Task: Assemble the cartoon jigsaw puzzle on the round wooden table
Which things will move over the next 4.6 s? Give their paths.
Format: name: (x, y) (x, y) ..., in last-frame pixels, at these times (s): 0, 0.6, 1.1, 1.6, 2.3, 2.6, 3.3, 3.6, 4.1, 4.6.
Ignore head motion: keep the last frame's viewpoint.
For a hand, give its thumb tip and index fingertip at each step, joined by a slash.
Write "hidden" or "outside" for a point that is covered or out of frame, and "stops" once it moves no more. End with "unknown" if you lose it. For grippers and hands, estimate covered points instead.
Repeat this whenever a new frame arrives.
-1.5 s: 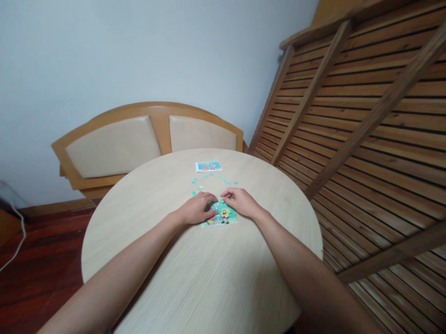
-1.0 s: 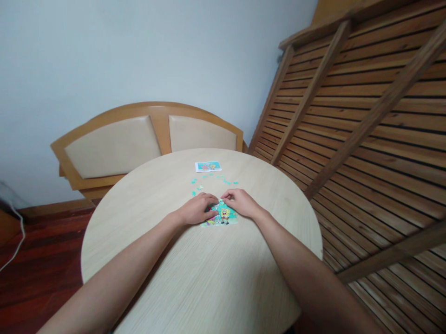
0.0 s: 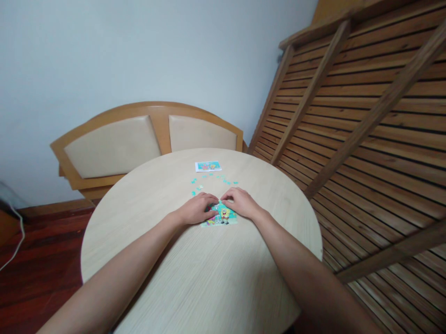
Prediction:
partly assembled cartoon jigsaw puzzle: (220, 214) (220, 214) (218, 215) (221, 217) (223, 218) (223, 218) (223, 218) (224, 218) (215, 207) (214, 207)
small teal puzzle piece: hidden hidden hidden hidden (239, 193) (239, 193) (239, 193) (238, 194) (230, 199) (230, 199)
left hand: (218, 213)/(221, 206) (209, 200)/(210, 198) (200, 194)/(201, 194) (200, 197)/(202, 196) (190, 195)/(193, 193) (190, 195)/(192, 194) (206, 200)/(207, 197) (220, 218)/(225, 210) (210, 206)/(213, 199) (209, 205)/(212, 198)
right hand: (223, 202)/(221, 201) (223, 202)/(222, 201) (220, 206)/(220, 202) (224, 214)/(223, 204) (241, 194)/(238, 191) (241, 193)/(236, 191) (240, 195)/(240, 193) (238, 195)/(237, 193) (232, 199)/(230, 199) (232, 199)/(228, 200)

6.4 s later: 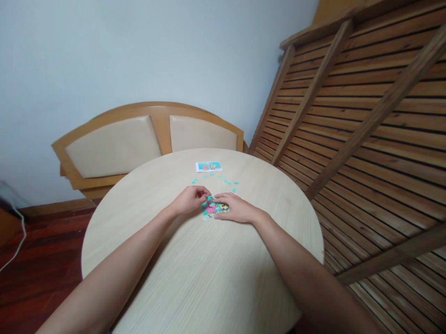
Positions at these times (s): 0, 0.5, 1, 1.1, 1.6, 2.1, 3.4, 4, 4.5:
partly assembled cartoon jigsaw puzzle: (216, 210) (225, 206) stops
small teal puzzle piece: (209, 199) (211, 205) (212, 207) (213, 207) (213, 207) (214, 206) hidden hidden hidden
left hand: (208, 197)/(211, 199) (209, 205)/(210, 207) (211, 206)/(212, 209) (210, 206)/(211, 209) (210, 206)/(211, 208) (211, 206)/(210, 209) (210, 205)/(215, 206) stops
right hand: (215, 219)/(210, 202) (223, 216)/(221, 197) (223, 216)/(221, 198) (223, 216)/(221, 199) (223, 217)/(217, 204) (222, 216)/(216, 205) (247, 192)/(244, 191) (249, 195)/(245, 192) (246, 196)/(245, 194)

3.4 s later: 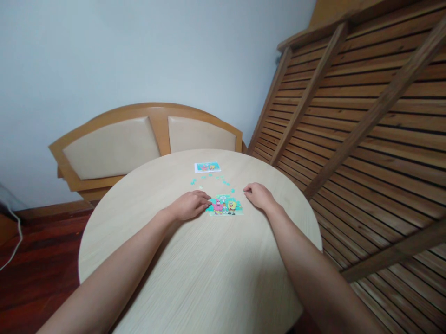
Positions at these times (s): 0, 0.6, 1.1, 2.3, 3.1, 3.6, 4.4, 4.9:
small teal puzzle piece: hidden (245, 195) (244, 195) (217, 199) (216, 195) (217, 194) (216, 201) (216, 197)
left hand: (209, 206)/(213, 207) (208, 207)/(213, 207) (208, 207)/(213, 207) (217, 197)/(216, 200) (219, 197)/(216, 195) (218, 195)/(216, 195) (218, 205)/(215, 202) (220, 201)/(215, 197)
right hand: (246, 192)/(243, 192) (247, 195)/(244, 193) (245, 197)/(244, 194) (216, 198)/(215, 197) (216, 200)/(217, 194) (216, 199)/(219, 196) (215, 202)/(215, 201) (216, 206)/(213, 199)

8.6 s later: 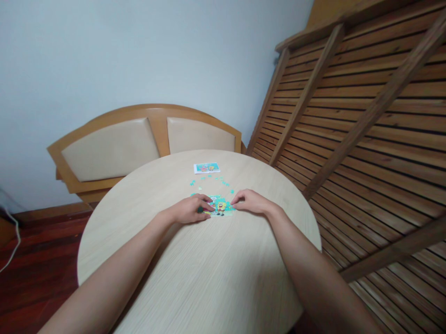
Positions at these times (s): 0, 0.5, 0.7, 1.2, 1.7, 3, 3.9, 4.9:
small whitish puzzle piece: (200, 189) (200, 189) (200, 189) (200, 189) (200, 189) (200, 189) (201, 199) (203, 204)
left hand: (209, 217)/(215, 212) (209, 217)/(215, 212) (208, 218)/(215, 212) (198, 201)/(200, 198) (189, 196)/(190, 197) (194, 192)/(196, 192) (202, 201)/(206, 201) (203, 200)/(206, 202)
right hand: (234, 207)/(231, 207) (233, 207)/(232, 207) (233, 207)/(232, 207) (233, 201)/(230, 200) (234, 199)/(230, 193) (221, 211)/(217, 203) (229, 209)/(226, 200) (227, 207)/(224, 198)

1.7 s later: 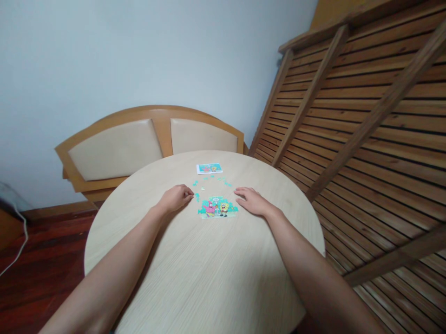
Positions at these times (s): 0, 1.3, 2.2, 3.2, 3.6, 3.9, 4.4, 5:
small whitish puzzle piece: (202, 189) (202, 189) (205, 199) (206, 204) (207, 210) stops
left hand: (192, 196)/(193, 197) (197, 192)/(199, 192) (205, 201)/(209, 200) (206, 200)/(209, 202) (207, 207)/(210, 209) (208, 207)/(209, 211) (208, 208)/(209, 211) (205, 213)/(207, 211)
right hand: (236, 199)/(233, 193) (224, 211)/(220, 203) (231, 209)/(229, 201) stops

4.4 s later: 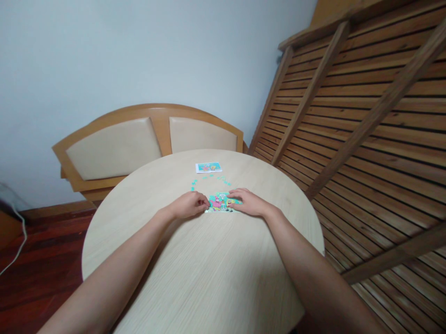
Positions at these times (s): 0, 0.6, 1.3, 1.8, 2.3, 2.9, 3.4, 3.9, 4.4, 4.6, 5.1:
partly assembled cartoon jigsaw puzzle: (222, 202) (222, 203) (222, 203) (222, 202) (222, 203) (221, 203) (224, 203) (222, 203) (224, 208) (227, 213) (227, 213)
left hand: (207, 207)/(209, 210) (204, 213)/(206, 211) (206, 211)/(207, 210) (207, 212)/(207, 212) (207, 211)/(208, 207) (206, 210)/(208, 206) (218, 217)/(221, 211) (218, 213)/(225, 206) (222, 219)/(228, 211) (224, 220)/(229, 215) (224, 221)/(229, 216)
right hand: (228, 206)/(225, 197) (228, 206)/(225, 198) (228, 206)/(225, 198) (228, 207)/(225, 198) (228, 206)/(225, 198) (230, 202)/(227, 192) (234, 192)/(228, 187) (224, 184)/(221, 179) (224, 187)/(221, 188) (229, 193)/(227, 193) (238, 194)/(230, 191)

